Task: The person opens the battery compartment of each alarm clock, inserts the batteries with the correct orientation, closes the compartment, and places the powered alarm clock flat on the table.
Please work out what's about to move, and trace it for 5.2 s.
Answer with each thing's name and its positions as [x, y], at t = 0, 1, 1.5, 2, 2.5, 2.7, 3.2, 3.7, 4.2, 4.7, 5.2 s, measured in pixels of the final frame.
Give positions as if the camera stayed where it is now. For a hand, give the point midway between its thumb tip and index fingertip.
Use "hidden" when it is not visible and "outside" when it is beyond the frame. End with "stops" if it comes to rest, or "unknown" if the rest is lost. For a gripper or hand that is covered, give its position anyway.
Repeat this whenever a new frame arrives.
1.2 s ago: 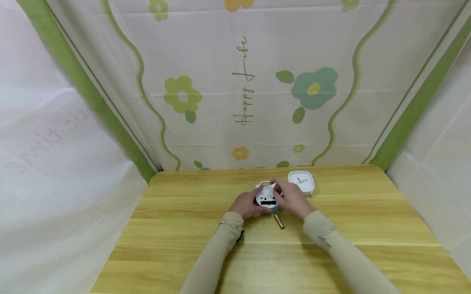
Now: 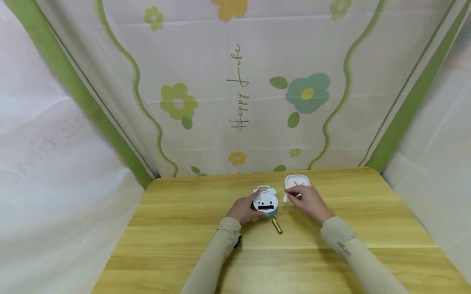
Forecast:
gold AA battery: [277, 225] [277, 225] [277, 225] [277, 225] [277, 225] [277, 225] [277, 225] [277, 226] [278, 221] [281, 218] [281, 211]
small white battery cover: [286, 197] [297, 206] stops
right hand: [287, 196] [297, 209] [297, 208] [298, 211] [298, 210] [296, 208] [280, 220] [277, 227] [282, 226] [279, 219] [277, 216]

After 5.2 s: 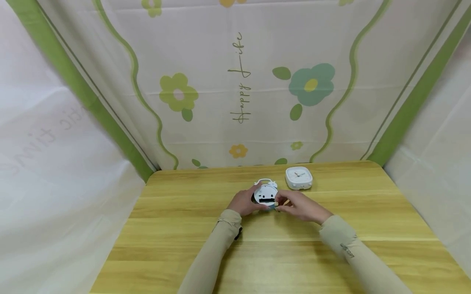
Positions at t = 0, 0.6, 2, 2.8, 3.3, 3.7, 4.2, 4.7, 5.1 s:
gold AA battery: [282, 204] [283, 202] [283, 195] [275, 194] [271, 196] [264, 199] hidden hidden hidden
right hand: [278, 209] [279, 206] [284, 191] [277, 191] [269, 197] [268, 201] [261, 206] stops

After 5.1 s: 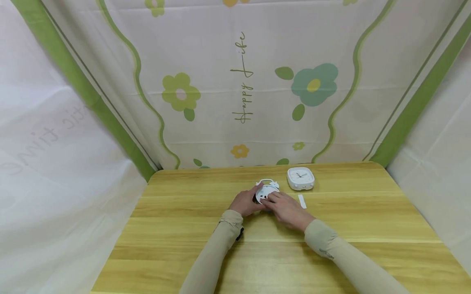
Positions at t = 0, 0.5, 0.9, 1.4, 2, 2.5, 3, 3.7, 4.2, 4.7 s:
right hand: [266, 206] [264, 206] [262, 208] [266, 209] [264, 207] [265, 201] [264, 200] [265, 200] [268, 200] [298, 195]

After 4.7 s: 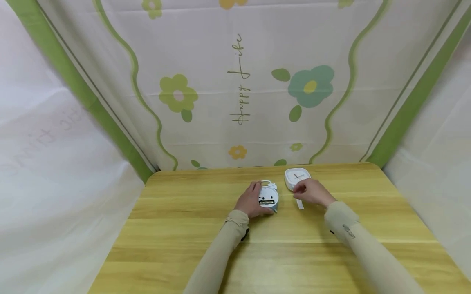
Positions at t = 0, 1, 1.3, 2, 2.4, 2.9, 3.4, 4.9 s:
small white battery cover: [300, 203] [296, 204] [295, 204] [288, 190] [285, 189] [281, 191] [276, 191] [266, 201]
right hand: [295, 196] [298, 205] [296, 205] [290, 193] [287, 192] [285, 194] [280, 194] [270, 205]

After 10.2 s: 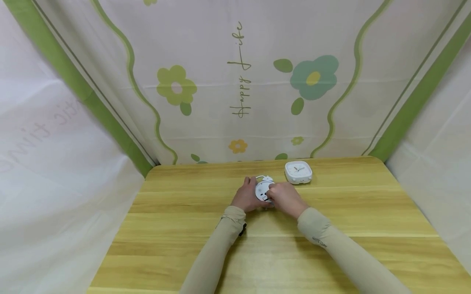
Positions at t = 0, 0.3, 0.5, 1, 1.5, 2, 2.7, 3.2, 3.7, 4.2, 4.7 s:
small white battery cover: [266, 198] [266, 197] [266, 197] [267, 197] [268, 196] [269, 196] [270, 196] [274, 196] [275, 196] [276, 193] [272, 191]

